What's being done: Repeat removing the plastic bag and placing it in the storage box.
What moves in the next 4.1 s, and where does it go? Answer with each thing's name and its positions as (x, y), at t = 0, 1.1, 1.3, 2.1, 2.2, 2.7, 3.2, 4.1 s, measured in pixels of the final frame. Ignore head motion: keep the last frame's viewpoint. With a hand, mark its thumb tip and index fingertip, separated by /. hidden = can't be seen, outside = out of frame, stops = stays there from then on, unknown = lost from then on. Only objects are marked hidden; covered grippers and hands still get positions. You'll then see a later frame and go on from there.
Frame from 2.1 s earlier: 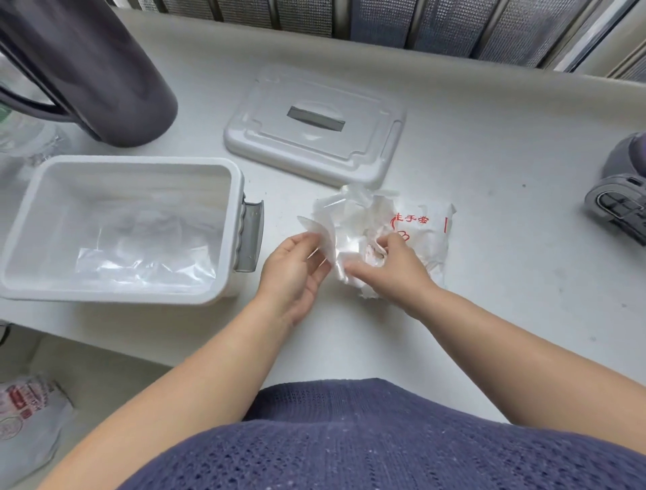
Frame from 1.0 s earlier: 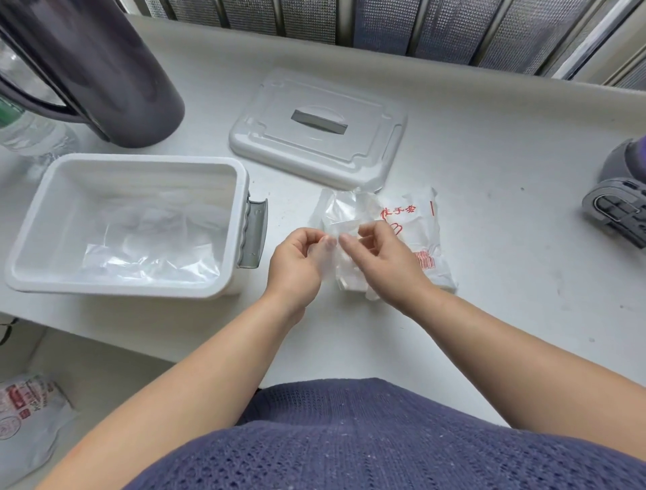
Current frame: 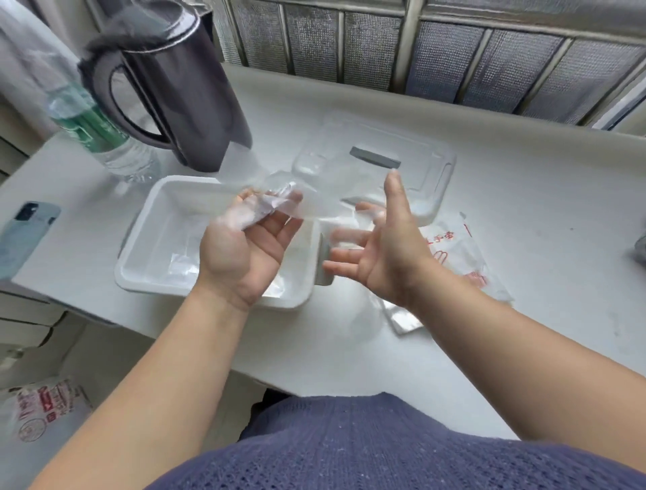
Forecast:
clear plastic bag: (298, 194) (216, 235) (194, 221) (242, 265) (241, 267) (236, 264) hidden hidden
left hand: (270, 199)/(266, 197) (195, 211)/(199, 216) (157, 186)/(161, 182) (224, 266)/(240, 242) (228, 259)/(237, 237) (221, 257)/(209, 249) (360, 236)/(361, 217) (363, 196)/(376, 188)
right hand: (382, 173)/(343, 204) (252, 218)/(234, 203) (254, 221)/(235, 207) (256, 253)/(260, 247) (256, 267)/(259, 251) (261, 249)/(264, 244) (393, 232)/(395, 220) (407, 263)/(406, 250)

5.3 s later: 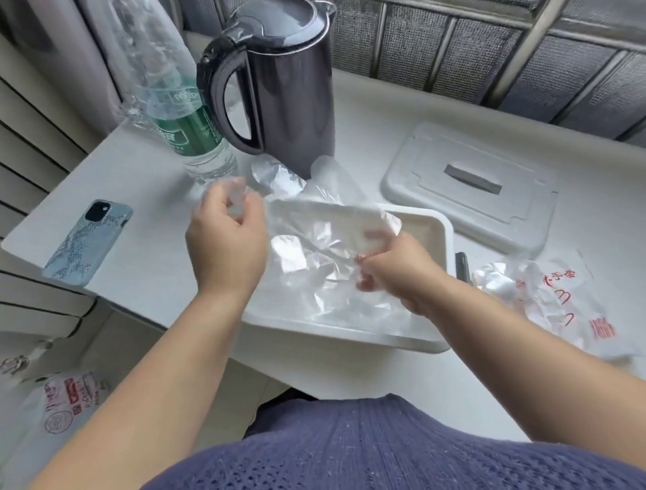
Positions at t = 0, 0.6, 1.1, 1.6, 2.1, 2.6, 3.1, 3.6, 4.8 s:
white plastic packet with red print: (563, 303) (563, 303) (563, 303) (563, 303) (570, 300) (575, 310) (572, 310) (567, 311) (549, 295)
clear plastic bag: (318, 227) (347, 297) (340, 291) hidden hidden hidden hidden hidden hidden
clear plastic bag: hidden hidden hidden hidden hidden (514, 323) (516, 328) (517, 326) (479, 283)
left hand: (254, 191)/(251, 183) (330, 308)/(341, 280) (311, 306)/(319, 273) (373, 242)/(358, 234) (528, 356)/(507, 319) (507, 334)/(497, 332) (543, 360)/(512, 323) (493, 326)/(502, 332) (434, 253)/(454, 254)
right hand: (360, 261)/(353, 230) (371, 238)/(371, 210) (368, 310)/(363, 264) (434, 222)/(425, 216) (544, 322)/(537, 302) (538, 334)/(527, 320) (532, 331)/(527, 321) (530, 332)/(526, 323) (503, 262)/(479, 267)

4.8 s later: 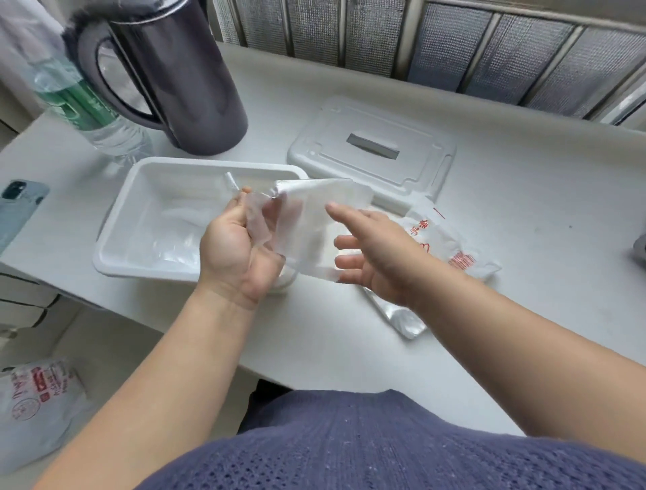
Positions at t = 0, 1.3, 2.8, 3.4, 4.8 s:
white plastic packet with red print: (439, 251) (439, 251) (439, 251) (428, 250) (446, 263)
clear plastic bag: (308, 222) (169, 207) (221, 247) hidden hidden
left hand: (269, 197)/(268, 192) (123, 185)/(134, 161) (205, 241)/(207, 213) (381, 277)/(386, 254) (362, 201)/(362, 188)
right hand: (327, 201)/(339, 217) (196, 176)/(191, 178) (237, 219)/(240, 205) (395, 273)/(416, 262) (386, 263)/(424, 235)

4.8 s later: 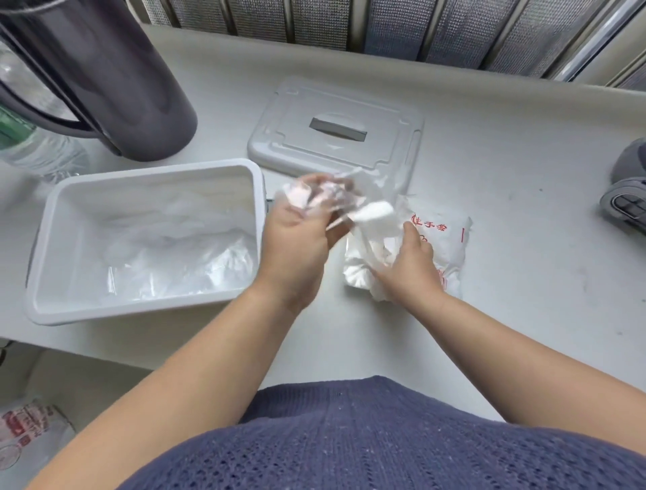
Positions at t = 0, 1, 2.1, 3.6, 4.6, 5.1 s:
white plastic packet with red print: (429, 245) (398, 238) (398, 238) (426, 252) (436, 255) (432, 242)
clear plastic bag: (348, 207) (119, 196) (203, 260) hidden hidden hidden
clear plastic bag: hidden hidden hidden (377, 238) (380, 230) (294, 170)
left hand: (338, 199)/(338, 186) outside (196, 287)/(197, 222) (363, 284)/(368, 258) (352, 237)/(356, 244) (234, 165)/(248, 161)
right hand: (370, 254)/(404, 219) (180, 203)/(151, 160) (234, 239)/(233, 230) (363, 276)/(380, 259) (364, 259)/(394, 237) (362, 181)/(355, 212)

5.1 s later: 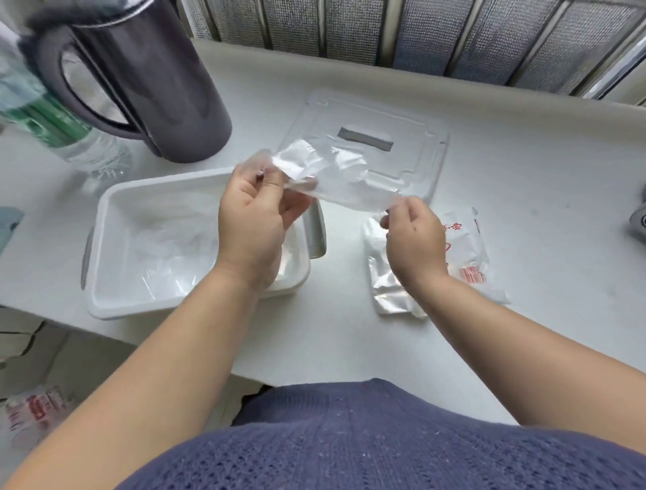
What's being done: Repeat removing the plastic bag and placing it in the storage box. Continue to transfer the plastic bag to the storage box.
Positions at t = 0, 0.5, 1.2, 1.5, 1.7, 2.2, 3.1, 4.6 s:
clear plastic bag: (328, 174) (204, 201) (211, 261) (230, 267) (229, 263) (227, 273) hidden hidden
left hand: (274, 167)/(287, 164) (185, 233)/(167, 181) (138, 208)/(149, 180) (196, 280)/(212, 261) (167, 258)/(185, 252) (210, 281)/(226, 260) (335, 217)/(339, 197) (334, 182)/(340, 179)
right hand: (391, 187)/(383, 216) (232, 206)/(214, 171) (241, 253)/(223, 219) (259, 248)/(246, 236) (269, 255)/(266, 250) (231, 267)/(224, 235) (371, 204)/(371, 194) (396, 226)/(398, 214)

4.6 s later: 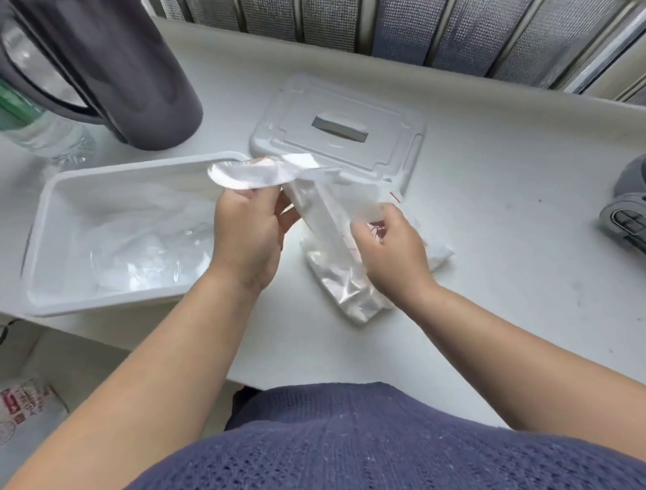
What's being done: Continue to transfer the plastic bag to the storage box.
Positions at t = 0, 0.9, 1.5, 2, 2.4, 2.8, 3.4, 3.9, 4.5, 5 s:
white plastic packet with red print: (419, 248) (317, 226) stops
clear plastic bag: (303, 192) (221, 180) (228, 194) (172, 158) (151, 202) (158, 180) (156, 194) (150, 155) (171, 171) (141, 143)
left hand: (287, 171)/(293, 168) (222, 181)/(216, 166) (198, 199)/(194, 179) (176, 190)/(163, 163) (119, 185)/(107, 154) (68, 176)/(43, 162) (113, 179)/(134, 188) (28, 136)/(86, 153) (98, 160)/(118, 169) (87, 145)/(85, 162)
right hand: (357, 218)/(361, 206) (272, 170)/(277, 158) (256, 206)/(305, 196) (214, 175)/(211, 179) (201, 203)/(174, 189) (227, 155)/(220, 181) (207, 167)/(195, 172) (228, 130)/(210, 125) (242, 145)/(233, 141) (206, 116)/(203, 98)

